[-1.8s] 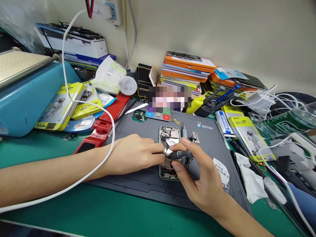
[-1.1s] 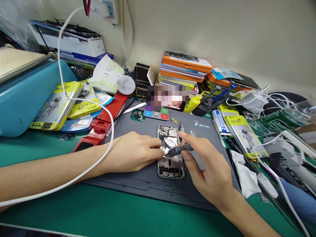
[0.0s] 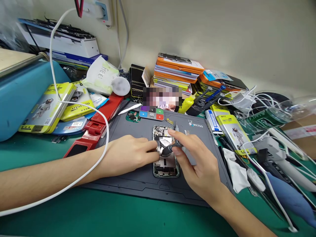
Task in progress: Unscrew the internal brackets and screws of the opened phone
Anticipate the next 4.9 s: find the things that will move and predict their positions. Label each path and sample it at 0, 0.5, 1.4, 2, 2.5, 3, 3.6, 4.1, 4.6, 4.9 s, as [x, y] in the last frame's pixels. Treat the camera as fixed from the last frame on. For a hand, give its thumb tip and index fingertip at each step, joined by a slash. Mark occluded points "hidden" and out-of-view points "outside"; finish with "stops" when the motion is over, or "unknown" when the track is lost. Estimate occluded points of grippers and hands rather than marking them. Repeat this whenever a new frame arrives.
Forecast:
grey precision screwdriver: [169, 149] [169, 150] [179, 148] [181, 148] [184, 144] [184, 143] [183, 142] [181, 141] stops
left hand: [147, 153]/[153, 156] [147, 153]/[154, 158] [156, 152]/[158, 156] [160, 156]/[162, 158] [161, 155]/[160, 158] [161, 156]/[163, 159] [162, 159]/[165, 162] [163, 160]/[165, 162] [164, 156]/[166, 162] [164, 154]/[165, 160]
right hand: [176, 147]/[168, 131] [177, 150]/[168, 134] [175, 151]/[184, 128] [180, 152]/[191, 132] [185, 147]/[195, 128] [186, 144]/[195, 126] [186, 141]/[193, 124] [185, 140]/[190, 123] stops

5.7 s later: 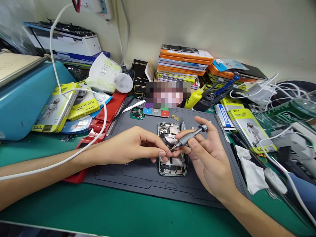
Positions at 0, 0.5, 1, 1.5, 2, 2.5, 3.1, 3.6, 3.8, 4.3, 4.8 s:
right hand: [191, 136]/[196, 118] [190, 136]/[196, 119] [191, 136]/[198, 119] [190, 136]/[197, 120] [190, 135]/[195, 120] [189, 135]/[193, 120] [188, 133]/[190, 119] stops

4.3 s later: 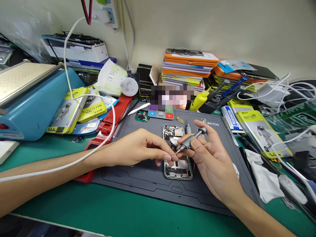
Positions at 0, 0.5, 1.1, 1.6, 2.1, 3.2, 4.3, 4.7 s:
grey precision screwdriver: [190, 141] [190, 140] [190, 141] [200, 143] [197, 141] [193, 141] stops
left hand: [174, 159]/[178, 163] [172, 158]/[176, 162] [174, 159]/[178, 164] [174, 154]/[174, 158] [175, 155]/[178, 160] [175, 158]/[179, 162] [173, 158]/[176, 162] [173, 158]/[176, 163]
right hand: [195, 137]/[195, 121] [193, 136]/[194, 121] [194, 137]/[195, 121] [201, 145]/[216, 128] [200, 139]/[208, 122] [197, 139]/[201, 122] [196, 138]/[198, 122] [195, 137]/[198, 123]

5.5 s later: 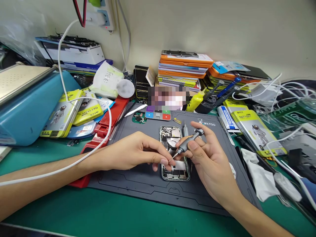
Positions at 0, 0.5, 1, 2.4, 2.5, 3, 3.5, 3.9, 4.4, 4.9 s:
grey precision screwdriver: [187, 143] [187, 148] [179, 149] [175, 153] [173, 154] [173, 155] [191, 147] [192, 145] [191, 141] [188, 139]
left hand: [170, 161]/[174, 166] [166, 129]/[165, 135] [167, 132]/[165, 140] [165, 132]/[162, 139] [165, 132]/[161, 139] [165, 139]/[165, 144] [166, 151]/[169, 156] [167, 153]/[168, 158] [168, 154]/[171, 158] [168, 155]/[173, 157]
right hand: [190, 137]/[191, 123] [183, 153]/[198, 132] [175, 155]/[183, 135] [186, 160]/[175, 139] [186, 161]/[173, 141] [174, 162]/[171, 142] [189, 153]/[208, 127] [190, 150]/[206, 124] [191, 143]/[202, 121] [190, 140]/[197, 119]

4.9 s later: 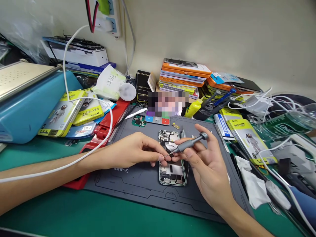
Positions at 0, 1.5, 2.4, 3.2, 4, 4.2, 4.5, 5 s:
grey precision screwdriver: [186, 145] [186, 144] [184, 145] [193, 155] [176, 163] stops
left hand: [167, 159]/[171, 162] [166, 159]/[168, 162] [167, 162]/[171, 166] [163, 143]/[162, 152] [162, 142]/[157, 153] [161, 142]/[157, 153] stops
right hand: [188, 146]/[195, 126] [188, 145]/[192, 128] [186, 144]/[189, 127] [195, 159]/[209, 136] [176, 171]/[183, 149] [176, 170]/[180, 148] stops

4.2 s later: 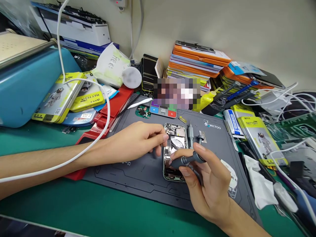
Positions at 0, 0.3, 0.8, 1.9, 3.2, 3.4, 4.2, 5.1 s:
grey precision screwdriver: [186, 161] [185, 159] [185, 159] [182, 168] [183, 167] [184, 167] [219, 150] [209, 150]
left hand: [169, 136]/[163, 148] [169, 138]/[164, 149] [169, 139]/[165, 149] [167, 146]/[160, 156] [173, 132]/[157, 145] [173, 134]/[164, 143] [173, 154]/[173, 156] [174, 159]/[175, 161]
right hand: [183, 167]/[196, 146] [182, 167]/[195, 143] [183, 166]/[194, 144] [193, 171]/[188, 154] [183, 172]/[186, 153] [183, 171]/[186, 154] [217, 155]/[255, 127] [210, 154]/[231, 129]

